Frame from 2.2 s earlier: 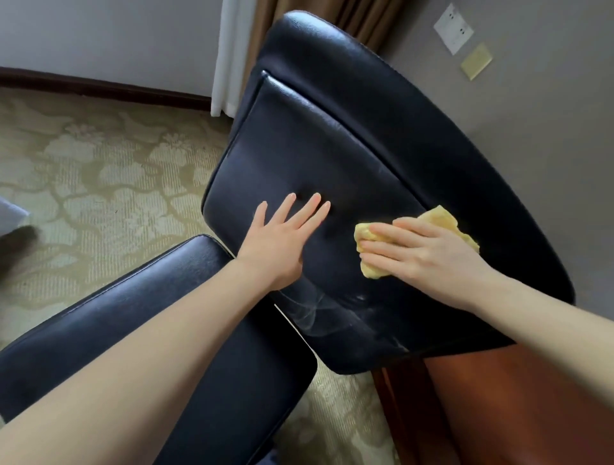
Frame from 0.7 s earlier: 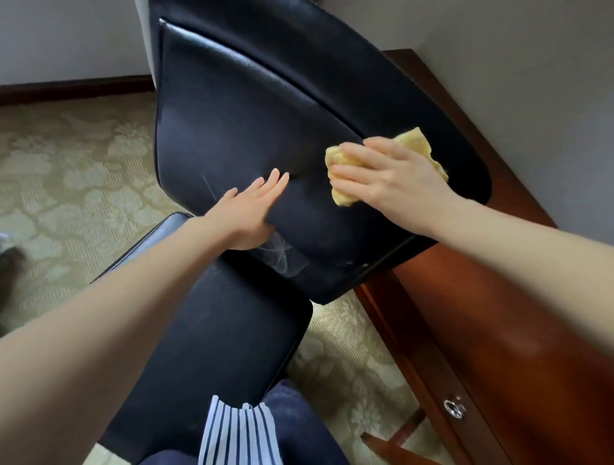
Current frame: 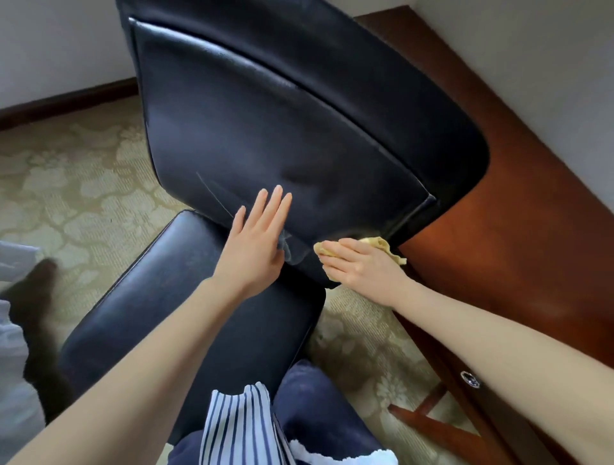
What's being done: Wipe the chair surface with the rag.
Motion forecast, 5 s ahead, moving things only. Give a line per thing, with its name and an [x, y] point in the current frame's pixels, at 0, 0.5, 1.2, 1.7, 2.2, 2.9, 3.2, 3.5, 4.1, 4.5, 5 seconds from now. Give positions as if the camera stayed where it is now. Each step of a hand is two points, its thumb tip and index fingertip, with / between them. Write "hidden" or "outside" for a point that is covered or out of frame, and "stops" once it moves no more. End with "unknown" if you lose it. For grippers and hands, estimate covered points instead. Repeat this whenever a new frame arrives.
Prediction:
yellow rag: [363, 251] [389, 189] [267, 171] [307, 204] [270, 146] [213, 114] [206, 140] [219, 179] [156, 147] [247, 212] [151, 155]
black leather swivel chair: [278, 192] [280, 189] [277, 192] [291, 192] [269, 184] [233, 180] [235, 185] [240, 158] [233, 178] [232, 173] [216, 183]
left hand: [276, 243]/[283, 191] [305, 244]/[314, 193] [228, 236]/[219, 194] [266, 110]/outside [244, 88]/outside [179, 83]/outside [130, 152]/[134, 69] [127, 175]/[141, 70] [119, 173]/[98, 106] [128, 174]/[109, 106] [95, 199]/[81, 144]
right hand: [344, 273]/[330, 266] [394, 191]/[373, 191] [253, 191]/[240, 186] [288, 215]/[277, 213] [249, 149]/[238, 139] [195, 103]/[177, 92] [188, 134]/[166, 123] [202, 182]/[193, 186] [139, 160]/[132, 161] [236, 214]/[256, 215] [139, 180]/[135, 174]

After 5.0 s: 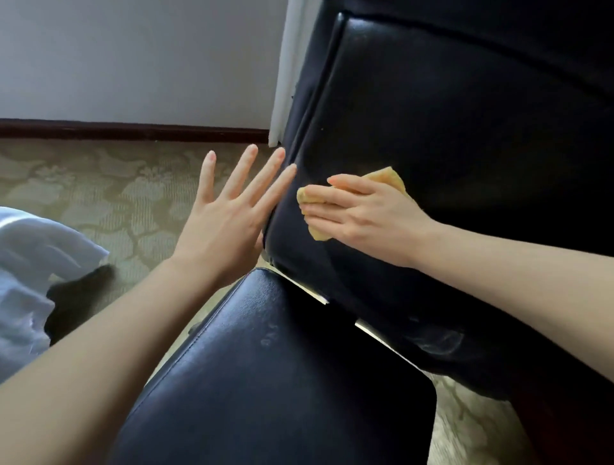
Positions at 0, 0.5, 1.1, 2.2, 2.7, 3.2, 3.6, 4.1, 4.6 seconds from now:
yellow rag: [355, 197] [353, 267] [468, 279] [366, 283] [445, 171] [316, 174] [303, 230] [391, 305] [456, 254]
left hand: [255, 229]/[288, 161] [273, 279]/[290, 222] [318, 288]/[337, 226] [279, 298]/[273, 247] [337, 271]/[340, 204] [331, 283]/[330, 220] [259, 328]/[263, 281] [305, 317]/[309, 262] [335, 288]/[360, 223]
right hand: [334, 223]/[312, 213] [331, 292]/[330, 285] [446, 319]/[428, 312] [347, 317]/[360, 301] [454, 179]/[411, 184] [301, 204]/[288, 197] [293, 266]/[293, 257] [380, 345]/[384, 335] [438, 282]/[420, 282]

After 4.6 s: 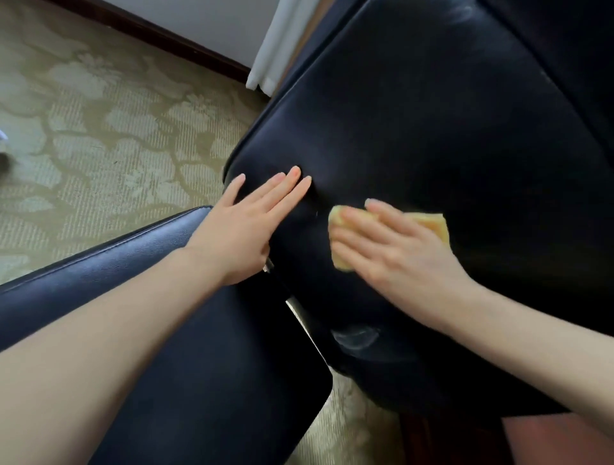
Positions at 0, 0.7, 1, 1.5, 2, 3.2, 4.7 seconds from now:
yellow rag: [389, 233] [340, 269] [368, 359] [495, 258] [397, 277] [391, 258] [474, 344]
left hand: [259, 238]/[303, 172] [271, 269]/[313, 207] [295, 305]/[346, 246] [293, 307]/[349, 243] [288, 303]/[343, 245] [283, 308]/[323, 249] [330, 347]/[375, 277]
right hand: [362, 256]/[346, 254] [302, 291]/[289, 273] [352, 390]/[338, 365] [465, 257]/[435, 247] [377, 284]/[357, 257] [367, 273]/[350, 256] [448, 373]/[423, 362]

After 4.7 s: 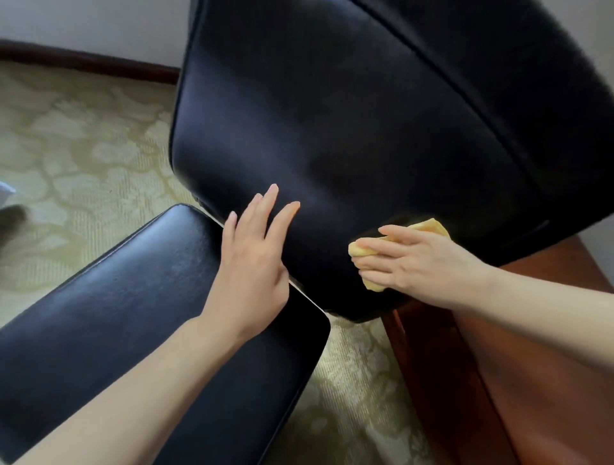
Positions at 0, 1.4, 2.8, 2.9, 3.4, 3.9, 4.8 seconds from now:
yellow rag: [398, 245] hidden [613, 198] [603, 212] [569, 238] [553, 274] outside
right hand: [378, 272]/[363, 271] outside outside outside outside/[578, 217] [598, 253]/[519, 195] outside

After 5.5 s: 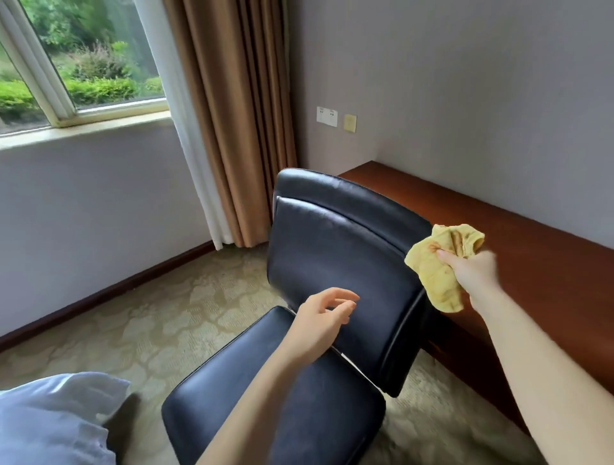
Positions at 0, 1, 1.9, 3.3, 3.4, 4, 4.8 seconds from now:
yellow rag: [443, 263] outside outside outside outside outside outside
black leather swivel chair: [326, 316] outside outside outside outside outside outside
left hand: [351, 301]/[364, 299] outside outside outside outside outside/[7, 328] outside
right hand: [436, 254]/[446, 246] outside outside outside outside outside outside

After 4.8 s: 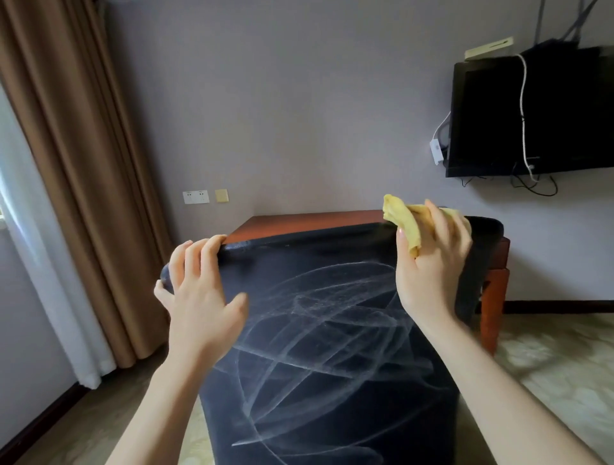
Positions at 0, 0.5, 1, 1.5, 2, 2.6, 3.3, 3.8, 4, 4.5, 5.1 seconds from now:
yellow rag: [413, 221] [225, 254] [213, 267] [365, 248] [281, 248] [309, 266] [382, 230] [361, 296] [406, 300] [384, 248] [379, 330]
black leather swivel chair: [331, 350] [323, 345] [325, 350] [338, 354] [334, 357] [333, 358] [333, 361] [332, 358] [325, 357] [319, 356] [313, 362]
left hand: [238, 296]/[224, 237] [188, 302]/[140, 233] [202, 315]/[134, 258] [239, 323]/[175, 272] [210, 339]/[174, 268] [240, 329]/[190, 273] [237, 317]/[181, 271] [281, 311]/[291, 238] [289, 310]/[300, 240] [276, 310]/[295, 240] [236, 318]/[242, 243]
right hand: [400, 230]/[413, 209] [216, 268]/[181, 243] [223, 277]/[179, 268] [361, 256]/[335, 239] [265, 244]/[236, 236] [294, 281]/[268, 284] [354, 231]/[335, 219] [339, 298]/[319, 295] [380, 297]/[364, 292] [356, 253]/[338, 251] [366, 329]/[342, 332]

